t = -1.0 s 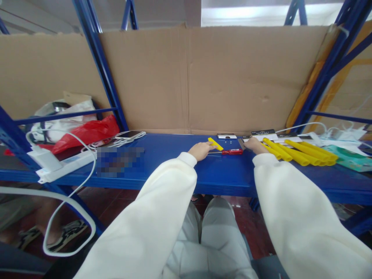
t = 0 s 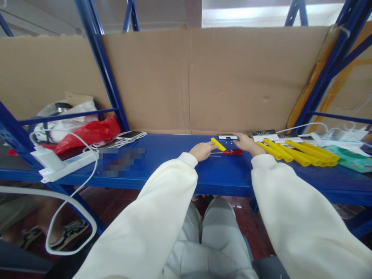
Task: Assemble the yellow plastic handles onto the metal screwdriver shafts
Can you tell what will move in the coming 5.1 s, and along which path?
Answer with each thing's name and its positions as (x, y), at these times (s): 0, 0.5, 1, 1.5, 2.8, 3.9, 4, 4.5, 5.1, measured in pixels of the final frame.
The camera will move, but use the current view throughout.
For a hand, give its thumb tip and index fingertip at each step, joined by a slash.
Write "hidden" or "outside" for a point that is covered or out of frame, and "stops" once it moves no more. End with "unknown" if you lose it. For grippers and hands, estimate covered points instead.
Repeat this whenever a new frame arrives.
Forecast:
yellow T-shaped scraper handle: (214, 146) (215, 145) (216, 145) (215, 146) (214, 147) (210, 140) (214, 139) (224, 137) (215, 133)
left hand: (209, 150)/(218, 148) (210, 150)/(216, 148) (210, 149)/(217, 147) (209, 151)/(218, 146) (208, 151)/(216, 147) (207, 146)/(213, 136) (208, 148)/(215, 136) (215, 151)/(220, 142) (214, 144)/(215, 139)
right hand: (232, 140)/(229, 134) (219, 143)/(212, 137) (221, 142)/(212, 138) (223, 141)/(217, 140) (225, 145)/(221, 146) (216, 139)/(212, 137) (221, 135)/(217, 133) (235, 127)/(233, 126) (225, 133)/(233, 117)

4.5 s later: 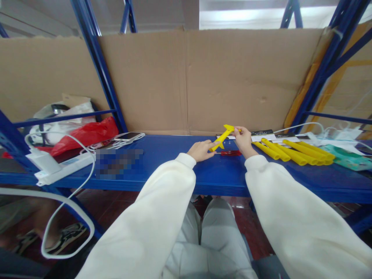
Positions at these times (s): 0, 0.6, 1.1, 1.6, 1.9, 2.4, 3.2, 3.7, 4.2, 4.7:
yellow T-shaped scraper handle: (222, 138) (214, 133) (210, 141) (210, 138) (210, 138) (209, 136) (209, 142) stops
yellow T-shaped scraper handle: (276, 150) (276, 150) (276, 150) (276, 150) (276, 150) (276, 150) (276, 150) (277, 147) (279, 143) (208, 133)
black and white packaging card: (262, 135) (262, 135) (262, 135) (262, 135) (262, 135) (262, 135) (262, 135) (262, 135) (265, 126) (202, 131)
left hand: (213, 152)/(219, 142) (212, 145)/(213, 139) (210, 149)/(208, 148) (215, 146)/(213, 145) (213, 145)/(212, 146) (208, 143)/(209, 145) (193, 141)/(197, 137) (195, 144)/(200, 141) (196, 144)/(201, 141) (202, 135)/(203, 134)
right hand: (233, 128)/(231, 126) (223, 133)/(231, 118) (224, 134)/(226, 124) (226, 135)/(226, 129) (227, 136)/(225, 131) (227, 135)/(225, 132) (249, 138)/(250, 135) unknown

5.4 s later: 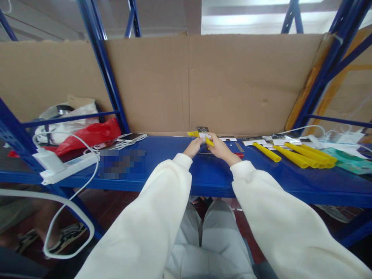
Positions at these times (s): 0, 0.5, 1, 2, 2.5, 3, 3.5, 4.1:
yellow T-shaped scraper handle: (204, 138) (204, 143) (202, 140) (188, 141) (187, 143) (189, 144) (190, 145) (191, 146)
black and white packaging card: (203, 133) (200, 136) (201, 135) (199, 142) (210, 140) (227, 138) stops
left hand: (202, 138)/(207, 137) (197, 134)/(201, 134) (193, 131)/(196, 130) (189, 132)/(182, 130) (187, 138)/(181, 133) (190, 138)/(185, 133) (193, 140)/(188, 134) (194, 142)/(190, 135)
right hand: (208, 145)/(204, 136) (208, 140)/(207, 138) (208, 140)/(210, 140) (205, 136)/(212, 141) (218, 133)/(221, 132) (230, 134)/(231, 134) (230, 138)/(231, 133) (234, 145)/(231, 140)

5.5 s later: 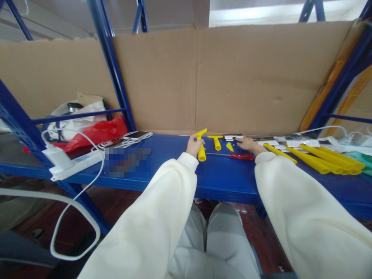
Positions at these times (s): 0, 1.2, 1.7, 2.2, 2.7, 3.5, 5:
left hand: (204, 143)/(199, 135) (204, 143)/(200, 135) (203, 143)/(199, 135) (203, 142)/(199, 135) (203, 143)/(199, 136) (203, 143)/(199, 136) (203, 143)/(205, 142)
right hand: (235, 141)/(234, 138) (240, 142)/(238, 141) (238, 147)/(234, 145) (235, 146)/(231, 143) (234, 148)/(226, 148) (226, 150)/(219, 147) (234, 150)/(236, 152)

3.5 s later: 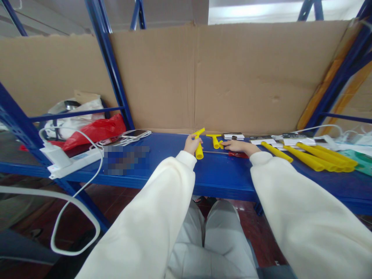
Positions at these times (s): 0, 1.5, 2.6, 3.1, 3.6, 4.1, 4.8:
yellow T-shaped scraper handle: (198, 145) (197, 148) (196, 153) stops
red-handled screwdriver: (231, 154) (231, 154) (235, 147) stops
left hand: (201, 141)/(197, 134) (202, 142)/(203, 140) (203, 147)/(204, 145) (202, 148)/(204, 147) stops
right hand: (224, 149)/(217, 146) (231, 149)/(233, 151) (237, 150)/(236, 147) (237, 147)/(237, 146) stops

